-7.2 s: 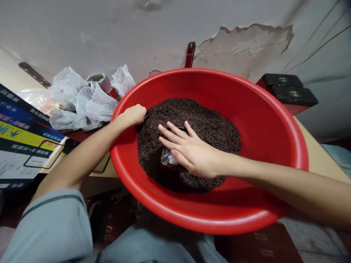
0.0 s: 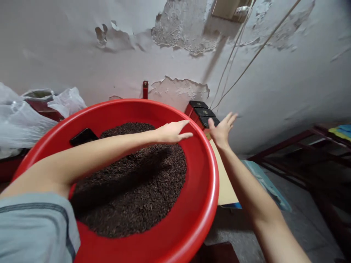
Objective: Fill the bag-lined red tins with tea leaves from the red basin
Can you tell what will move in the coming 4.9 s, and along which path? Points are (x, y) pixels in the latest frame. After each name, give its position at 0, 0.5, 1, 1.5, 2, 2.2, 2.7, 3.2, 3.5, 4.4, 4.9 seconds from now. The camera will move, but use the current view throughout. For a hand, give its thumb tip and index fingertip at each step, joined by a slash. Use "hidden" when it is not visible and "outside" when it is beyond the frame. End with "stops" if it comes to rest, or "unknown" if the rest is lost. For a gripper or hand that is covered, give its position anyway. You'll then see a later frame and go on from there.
red tea tin with plastic liner: hidden hidden hidden (73, 128) (70, 125) (71, 124) (22, 80) (94, 201) (77, 206) (113, 193) (118, 195)

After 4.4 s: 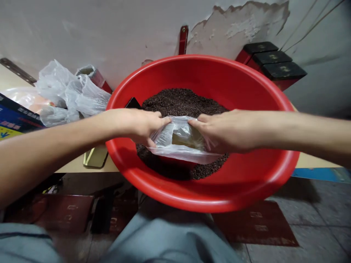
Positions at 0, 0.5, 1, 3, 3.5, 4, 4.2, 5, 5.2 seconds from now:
dark loose tea leaves: (184, 108) (184, 108) (184, 108) (184, 108) (184, 108) (170, 114) (171, 116) (193, 92) (187, 119)
left hand: (154, 147)/(172, 123) (160, 160)/(174, 133) (160, 149)/(165, 125) (154, 147)/(158, 142) (155, 130)/(153, 105) (164, 136)/(158, 112) (165, 134)/(160, 111) (176, 116)/(184, 78) (166, 132)/(177, 112)
right hand: (199, 145)/(190, 127) (197, 162)/(184, 135) (202, 146)/(197, 122) (208, 143)/(204, 146) (196, 107)/(201, 100) (179, 132)/(176, 109) (180, 130)/(176, 109) (191, 114)/(193, 78) (196, 136)/(189, 112)

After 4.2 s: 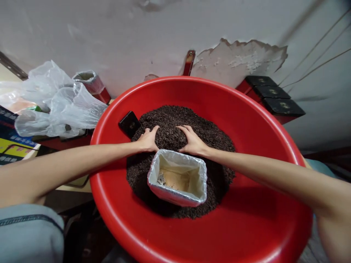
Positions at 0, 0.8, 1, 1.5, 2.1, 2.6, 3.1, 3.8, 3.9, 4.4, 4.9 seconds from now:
dark loose tea leaves: (171, 137) (197, 120) (187, 145) (179, 155) (181, 134) (186, 137) (191, 138) (196, 133) (193, 147) (183, 178) (184, 135)
left hand: (161, 154)/(159, 127) (177, 146)/(189, 105) (163, 164)/(177, 138) (160, 144)/(162, 129) (158, 143)/(166, 113) (161, 141)/(170, 119) (176, 141)/(185, 121) (171, 152)/(187, 124) (164, 163)/(181, 136) (179, 172)/(191, 144) (166, 153)/(170, 123)
right hand: (177, 151)/(175, 127) (195, 148)/(199, 108) (197, 173)/(191, 142) (168, 179)/(165, 150) (210, 180)/(222, 146) (197, 161)/(210, 136) (194, 155)/(201, 130) (193, 157)/(187, 137) (196, 167)/(186, 151) (189, 166)/(185, 149) (207, 150)/(202, 118)

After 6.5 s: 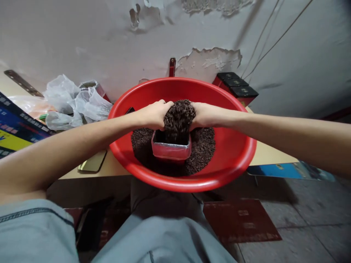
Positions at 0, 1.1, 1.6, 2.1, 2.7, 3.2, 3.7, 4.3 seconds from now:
red tea tin with plastic liner: (172, 146) (172, 144) (168, 148) (169, 145) (164, 147) (164, 153) (170, 150) (170, 153)
dark loose tea leaves: (179, 119) (168, 120) stops
left hand: (166, 129)/(174, 111) (162, 144)/(167, 112) (156, 119)/(158, 106) (158, 122)/(162, 121) (164, 127)/(166, 124) (163, 130)/(166, 128) (160, 129)/(164, 127) (159, 127)/(163, 125)
right hand: (185, 130)/(177, 116) (167, 136)/(158, 126) (171, 148)/(158, 136) (174, 142)/(155, 134) (158, 147)/(152, 147) (158, 148)/(152, 147) (159, 146)/(152, 144) (158, 152)/(153, 151)

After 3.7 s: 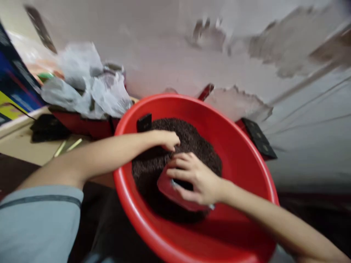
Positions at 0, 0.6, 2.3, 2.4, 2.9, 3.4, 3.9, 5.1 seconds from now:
red tea tin with plastic liner: (181, 190) (182, 195) (189, 187) stops
dark loose tea leaves: (186, 142) (186, 142) (186, 142) (186, 142) (179, 150) (180, 149) (200, 133) (203, 183)
left hand: (173, 151)/(176, 150) (171, 147)/(175, 145) (174, 155)/(184, 141) (173, 158)/(184, 140) (172, 163)/(176, 146) (175, 157)/(179, 147) (190, 146)/(191, 135) (196, 206)/(210, 162)
right hand: (175, 185)/(166, 174) (174, 195)/(164, 186) (186, 191)/(170, 175) (214, 147)/(195, 134) (178, 155)/(180, 148) (185, 149)/(181, 143) (206, 132)/(203, 128) (257, 164)/(228, 154)

